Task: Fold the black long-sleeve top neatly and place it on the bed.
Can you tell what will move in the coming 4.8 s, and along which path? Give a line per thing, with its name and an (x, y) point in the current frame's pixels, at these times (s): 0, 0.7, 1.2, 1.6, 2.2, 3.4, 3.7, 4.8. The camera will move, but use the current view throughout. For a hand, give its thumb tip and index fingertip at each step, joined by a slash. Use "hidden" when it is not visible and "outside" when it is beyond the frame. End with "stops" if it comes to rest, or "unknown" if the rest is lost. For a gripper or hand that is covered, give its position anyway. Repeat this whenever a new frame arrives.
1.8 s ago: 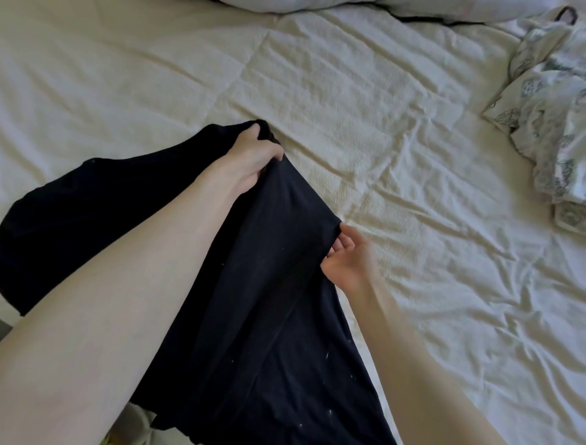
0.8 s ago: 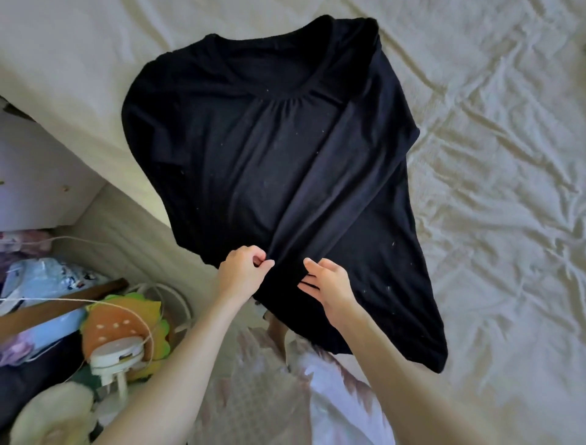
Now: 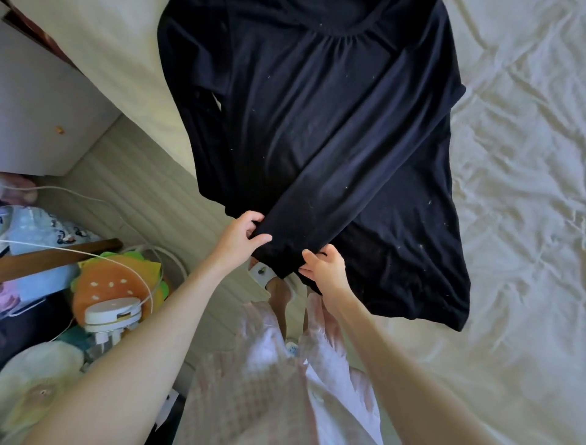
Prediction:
black long-sleeve top: (320, 147) (320, 132) (325, 116) (347, 127) (346, 139) (356, 140) (361, 138) (352, 140)
left hand: (269, 235)/(264, 218) (211, 179)/(203, 180) (140, 128)/(135, 128) (362, 177)/(358, 147) (298, 183)/(253, 176) (346, 188)/(310, 175) (427, 228)/(433, 216) (398, 258)/(399, 246)
right hand: (305, 249)/(306, 249) (298, 204)/(315, 160) (300, 194)/(311, 161) (396, 163)/(380, 164) (377, 221)/(376, 188) (418, 175)/(409, 179) (458, 167)/(438, 185) (447, 222)/(447, 223)

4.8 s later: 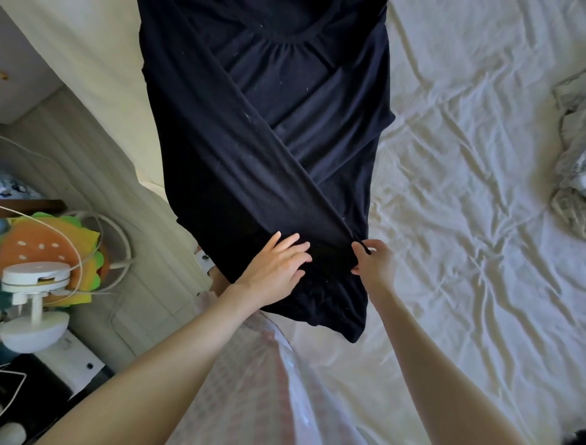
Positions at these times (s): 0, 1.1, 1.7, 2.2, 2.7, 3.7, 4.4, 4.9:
black long-sleeve top: (275, 147) (240, 125) (240, 114) (262, 131) (274, 148) (271, 153) (271, 168) (270, 182)
left hand: (302, 267)/(308, 256) (158, 87)/(148, 67) (139, 82)/(136, 72) (212, 164)/(204, 162) (274, 227)/(271, 230) (187, 189)/(187, 189) (210, 255)/(198, 234) (212, 272)/(211, 264)
right hand: (357, 241)/(359, 242) outside outside (315, 171)/(321, 172) (345, 245)/(346, 243) (279, 244)/(289, 213) (292, 285)/(304, 259) (332, 307)/(344, 291)

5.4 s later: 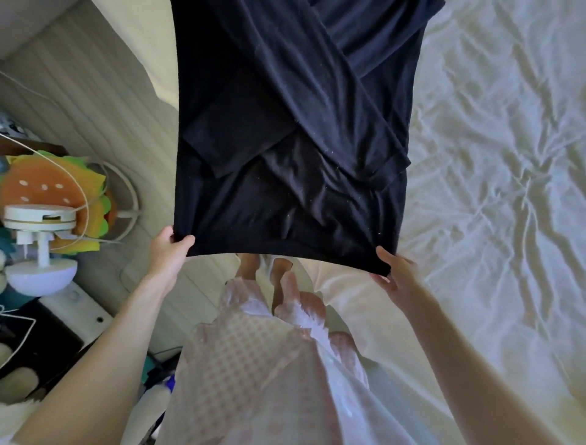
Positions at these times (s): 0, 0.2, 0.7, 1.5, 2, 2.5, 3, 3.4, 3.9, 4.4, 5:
black long-sleeve top: (298, 92) (297, 90) (308, 51) outside outside outside outside outside outside outside outside
left hand: (191, 239)/(191, 230) (171, 254)/(175, 242) (160, 225)/(150, 228) outside outside outside (181, 0)/(187, 17) (155, 7)/(160, 21) (159, 51)/(163, 58) outside (355, 113)/(368, 86)
right hand: (372, 250)/(372, 250) (388, 259)/(390, 263) (413, 230)/(412, 232) outside outside outside (413, 52)/(403, 71) (416, 77)/(413, 76) (414, 116)/(415, 126) (325, 89)/(317, 81) (417, 95)/(407, 100)

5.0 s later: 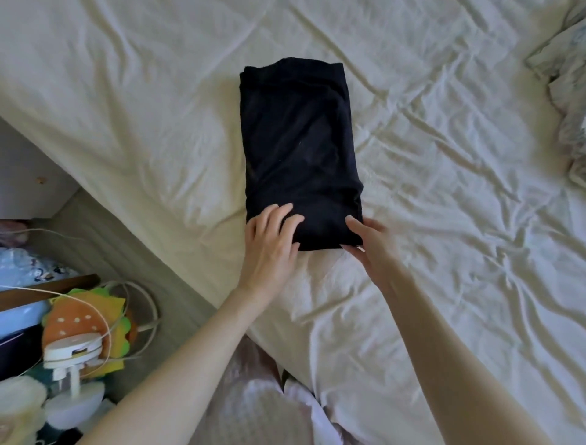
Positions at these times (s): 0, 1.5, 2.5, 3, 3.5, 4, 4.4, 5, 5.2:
black long-sleeve top: (300, 154) (300, 225) (300, 196) (302, 198) (320, 276) outside outside outside outside
left hand: (291, 248)/(297, 224) (233, 255)/(232, 252) (258, 180)/(253, 159) (256, 189)/(254, 186) (259, 263)/(263, 256) (420, 442)/(418, 416) outside outside outside
right hand: (348, 216)/(343, 217) (372, 267)/(371, 270) (340, 189)/(344, 184) (342, 194)/(345, 198) (385, 287)/(377, 279) outside outside outside outside

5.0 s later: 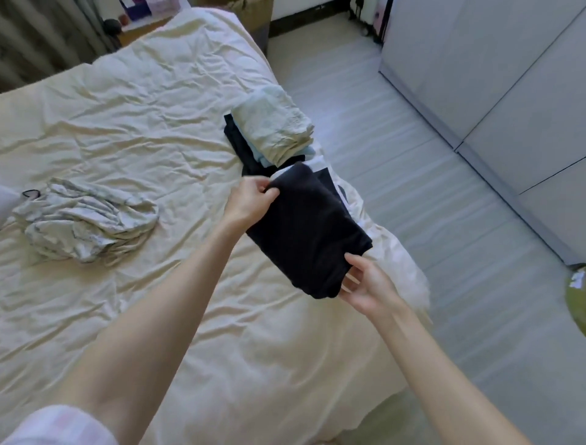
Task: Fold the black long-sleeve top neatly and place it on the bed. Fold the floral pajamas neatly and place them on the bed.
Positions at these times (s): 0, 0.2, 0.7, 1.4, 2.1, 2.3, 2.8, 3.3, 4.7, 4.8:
black long-sleeve top: (308, 229) (312, 194) (317, 205) (324, 199) (324, 199) (324, 199) (324, 199) (324, 199) hidden hidden
white floral pajamas: (87, 220) (87, 220) (87, 220) (87, 220) (87, 220) (100, 222) (97, 264) (69, 326) outside outside
left hand: (275, 188)/(281, 188) (296, 142)/(296, 138) (319, 197)/(317, 176) (223, 271)/(213, 247) (152, 337)/(112, 311) (152, 336)/(109, 311) (130, 348)/(117, 331) (98, 395)/(61, 358) unknown
right hand: (339, 258)/(337, 253) (335, 220)/(335, 218) (347, 201)/(356, 192) (245, 239)/(243, 217) (128, 239)/(122, 219) (137, 233)/(137, 236) (158, 317)/(158, 325) (68, 357)/(70, 364) outside unknown

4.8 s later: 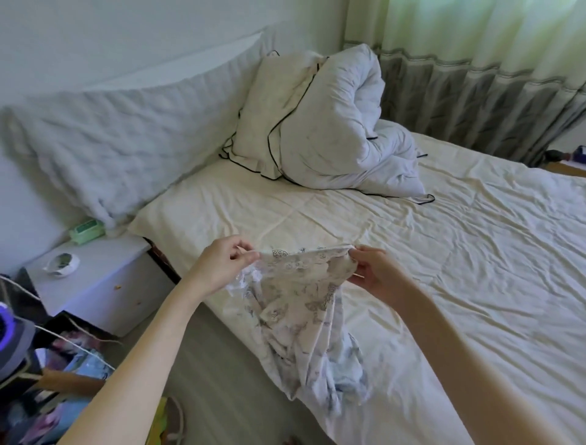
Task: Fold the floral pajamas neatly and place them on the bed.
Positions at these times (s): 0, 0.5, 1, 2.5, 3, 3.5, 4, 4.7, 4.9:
white floral pajamas: (302, 321) (302, 300) (298, 303) (296, 323) (300, 312) (312, 262) (314, 299) (316, 336) (302, 287)
left hand: (259, 251)/(255, 255) (246, 211)/(248, 231) (253, 219)/(250, 226) (236, 271)/(234, 270) (232, 251)/(225, 251) (213, 186)/(215, 189) (216, 250)/(218, 248) (157, 199)/(169, 212) (204, 175)/(208, 184)
right hand: (346, 253)/(342, 253) (331, 227)/(330, 219) (339, 235)/(341, 236) (348, 268)/(341, 256) (357, 233)/(354, 230) (376, 161)/(374, 157) (400, 207)/(394, 206) (464, 166)/(477, 182) (363, 156)/(364, 158)

